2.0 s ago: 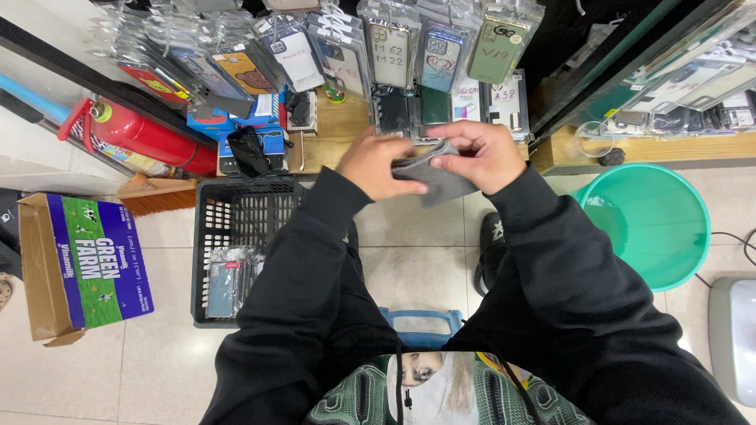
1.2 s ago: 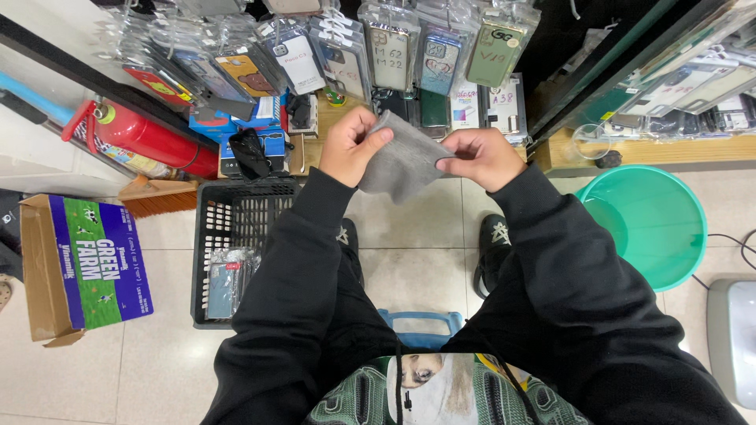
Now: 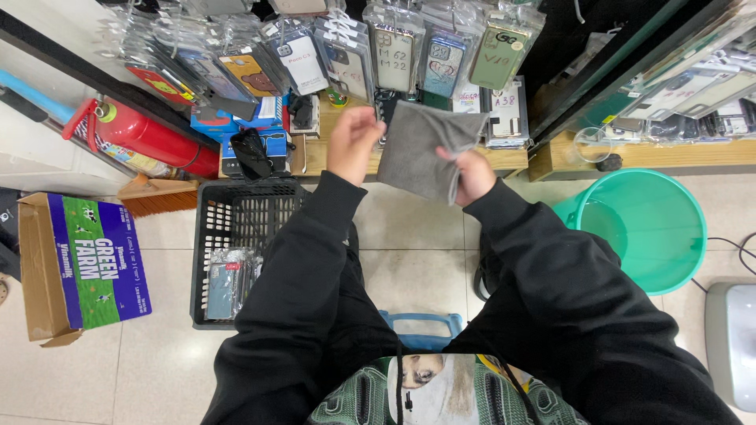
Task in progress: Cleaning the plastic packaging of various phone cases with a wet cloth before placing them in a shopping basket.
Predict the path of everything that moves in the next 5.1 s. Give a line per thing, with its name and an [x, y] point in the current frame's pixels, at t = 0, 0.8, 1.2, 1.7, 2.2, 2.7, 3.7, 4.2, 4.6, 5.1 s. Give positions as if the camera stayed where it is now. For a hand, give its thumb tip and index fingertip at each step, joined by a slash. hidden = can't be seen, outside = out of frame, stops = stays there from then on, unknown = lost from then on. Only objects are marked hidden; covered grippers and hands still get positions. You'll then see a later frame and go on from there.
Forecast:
grey cleaning cloth: [425, 149] [432, 125] [402, 145] [433, 192] [436, 181] [449, 181] [492, 174] [482, 168] stops
grey phone case in clear plastic bag: hidden outside outside outside outside [182, 59] [346, 157] [356, 138] stops
bundle of bagged phone cases marked J4: hidden hidden hidden hidden outside [221, 54] [352, 147] [361, 127] [364, 131] [351, 128]
left hand: [390, 124]/[378, 111] [426, 144]/[400, 103] [423, 143]/[396, 109] [238, 36]/[190, 3] outside [177, 36]/outside [349, 137]/[316, 140] [381, 147]/[334, 138] [371, 152]/[333, 135] [381, 156]/[342, 130]
right hand: [437, 141]/[434, 127] [486, 107]/[464, 107] [409, 200]/[422, 114] [458, 165]/[445, 161] [466, 153]/[453, 150] [484, 147]/[477, 153] [533, 144]/[510, 145] [527, 139]/[509, 141] [525, 135]/[510, 137] [521, 132]/[509, 133]

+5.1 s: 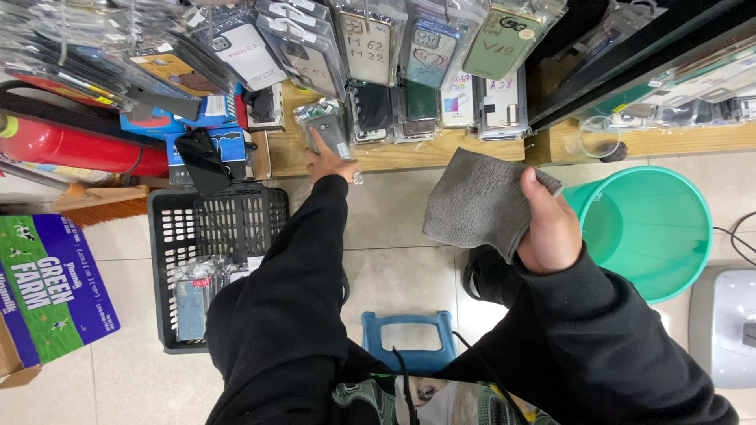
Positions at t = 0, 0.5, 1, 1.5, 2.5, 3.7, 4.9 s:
grey cleaning cloth: [481, 202] [481, 191] [454, 191] [482, 150] [355, 262] [367, 259] [409, 234]
grey phone case in clear plastic bag: [327, 133] [319, 133] [370, 143] [384, 165] [313, 145] [345, 165] [325, 159]
left hand: [357, 159]/[308, 130] [341, 157]/[296, 131] [376, 159]/[337, 100] [414, 181]/[394, 159] [291, 177]/[300, 132] [321, 193]/[346, 151] [365, 212]/[329, 155]
right hand: [531, 169]/[514, 164] [533, 155]/[519, 155] [470, 148]/[472, 158] [494, 141]/[494, 128] [365, 319]/[338, 264] [364, 314]/[343, 257] [429, 205]/[429, 191]

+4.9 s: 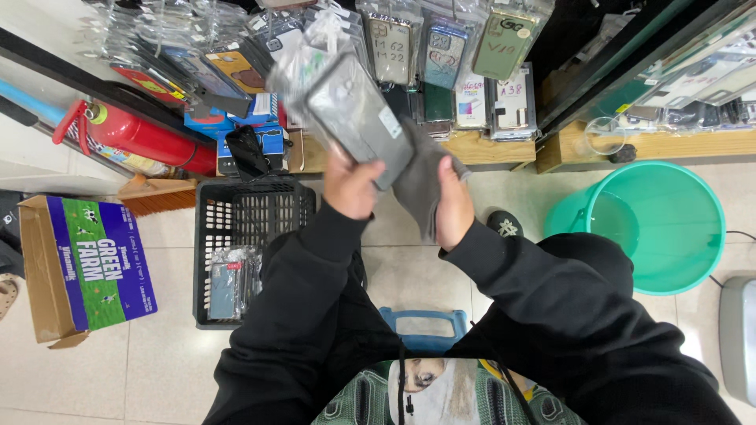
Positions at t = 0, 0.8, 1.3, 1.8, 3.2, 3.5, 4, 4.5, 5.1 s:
grey cleaning cloth: [423, 183] [450, 151] [409, 204] [453, 154] [415, 189] [455, 148] [448, 162] [422, 150] [419, 190]
grey phone case in clear plastic bag: [357, 118] [359, 158] [326, 141] [388, 170] [362, 136] [415, 179] [394, 157] [414, 212] [395, 150]
left hand: [387, 161]/[360, 115] [406, 171]/[372, 147] [385, 164]/[354, 140] [437, 190]/[413, 176] [362, 149]/[366, 127] [414, 188]/[424, 162] [385, 151]/[399, 143] [405, 177]/[437, 156] [369, 159]/[387, 148]
right hand: [438, 146]/[441, 154] [459, 143]/[453, 138] [424, 172]/[420, 169] [468, 137]/[451, 141] [417, 211]/[412, 163] [446, 171]/[443, 120] [435, 217]/[423, 152] [406, 196]/[408, 135] [410, 240]/[390, 178]

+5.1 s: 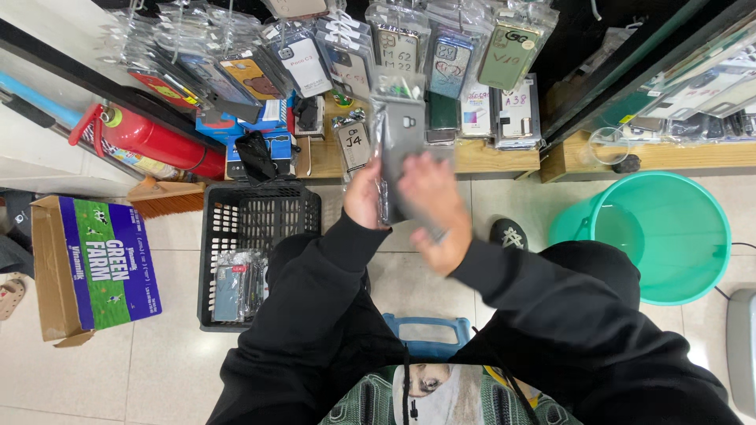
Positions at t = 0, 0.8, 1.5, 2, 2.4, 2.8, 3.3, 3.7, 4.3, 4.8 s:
grey cleaning cloth: [425, 191] [473, 129] [429, 167] [406, 206] [436, 143] [419, 152] [375, 212] [418, 146] [410, 183] [409, 160]
grey phone case in clear plastic bag: [402, 153] [433, 184] [420, 187] [406, 143] [422, 188] [410, 160] [361, 126] [412, 173] [380, 126] [403, 134]
left hand: [377, 162]/[394, 151] [434, 199]/[434, 150] [395, 179]/[421, 146] [347, 154]/[389, 121] [393, 187]/[423, 138] [364, 167]/[405, 128] [291, 141]/[325, 90] [381, 171]/[414, 135] [351, 132]/[363, 94] [384, 157]/[410, 138]
right hand: [415, 240]/[397, 179] [482, 141]/[466, 102] [423, 201]/[416, 145] [402, 251]/[381, 197] [430, 178]/[418, 119] [406, 198]/[396, 137] [379, 250]/[351, 214] [416, 179]/[400, 127] [419, 210]/[390, 155] [415, 200]/[393, 145]

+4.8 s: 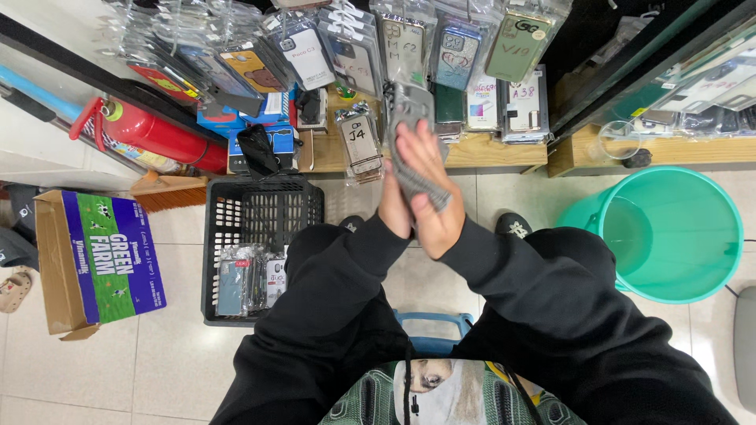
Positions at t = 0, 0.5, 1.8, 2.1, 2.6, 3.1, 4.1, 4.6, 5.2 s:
grey cleaning cloth: [416, 159] [450, 151] [408, 182] [407, 190] [416, 176] [422, 173] [465, 128] [429, 162] [462, 157]
grey phone case in clear plastic bag: [409, 130] [425, 189] [410, 163] [403, 152] [410, 170] [408, 182] [427, 187] [419, 177] [409, 165]
left hand: [388, 154]/[415, 134] [428, 186]/[420, 128] [424, 179]/[417, 126] [418, 172]/[408, 122] [430, 182]/[429, 145] [424, 179]/[416, 134] [433, 194]/[429, 139] [440, 187]/[429, 129] [412, 174]/[404, 110]
right hand: [421, 201]/[399, 143] [492, 183]/[432, 131] [402, 247]/[377, 186] [435, 245]/[386, 198] [415, 228]/[396, 169] [433, 213]/[411, 160] [473, 122]/[458, 106] [405, 224]/[393, 162] [490, 173]/[468, 126]

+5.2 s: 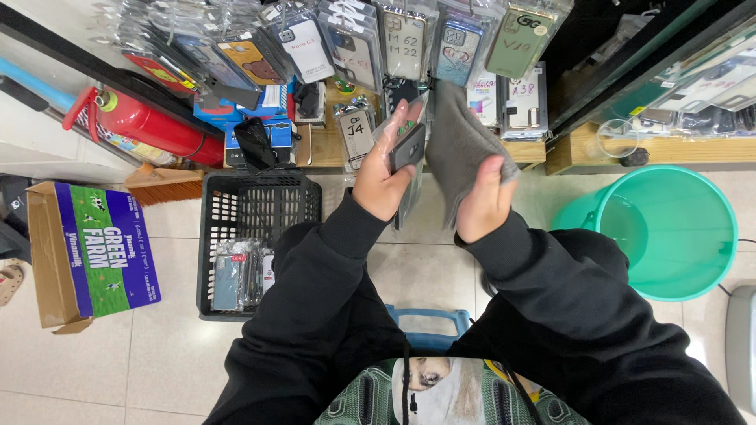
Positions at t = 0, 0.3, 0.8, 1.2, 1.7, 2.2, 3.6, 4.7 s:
grey cleaning cloth: [461, 151] [443, 129] [465, 128] [420, 147] [415, 162] [439, 139] [415, 183] [455, 124]
grey phone case in clear plastic bag: [408, 159] [416, 178] [420, 192] [407, 215] [412, 220] [415, 186] [414, 156] [429, 186]
left hand: [411, 168]/[403, 103] [433, 185]/[432, 129] [421, 172]/[417, 121] [422, 163]/[422, 128] [423, 168]/[415, 116] [414, 165]/[403, 105] [410, 152]/[400, 106] [433, 192]/[432, 129]
right hand: [489, 168]/[468, 121] [439, 150]/[440, 103] [480, 100]/[473, 93] [407, 206]/[388, 145] [424, 222]/[380, 178] [461, 169]/[423, 129] [429, 228]/[387, 185] [469, 123]/[441, 134]

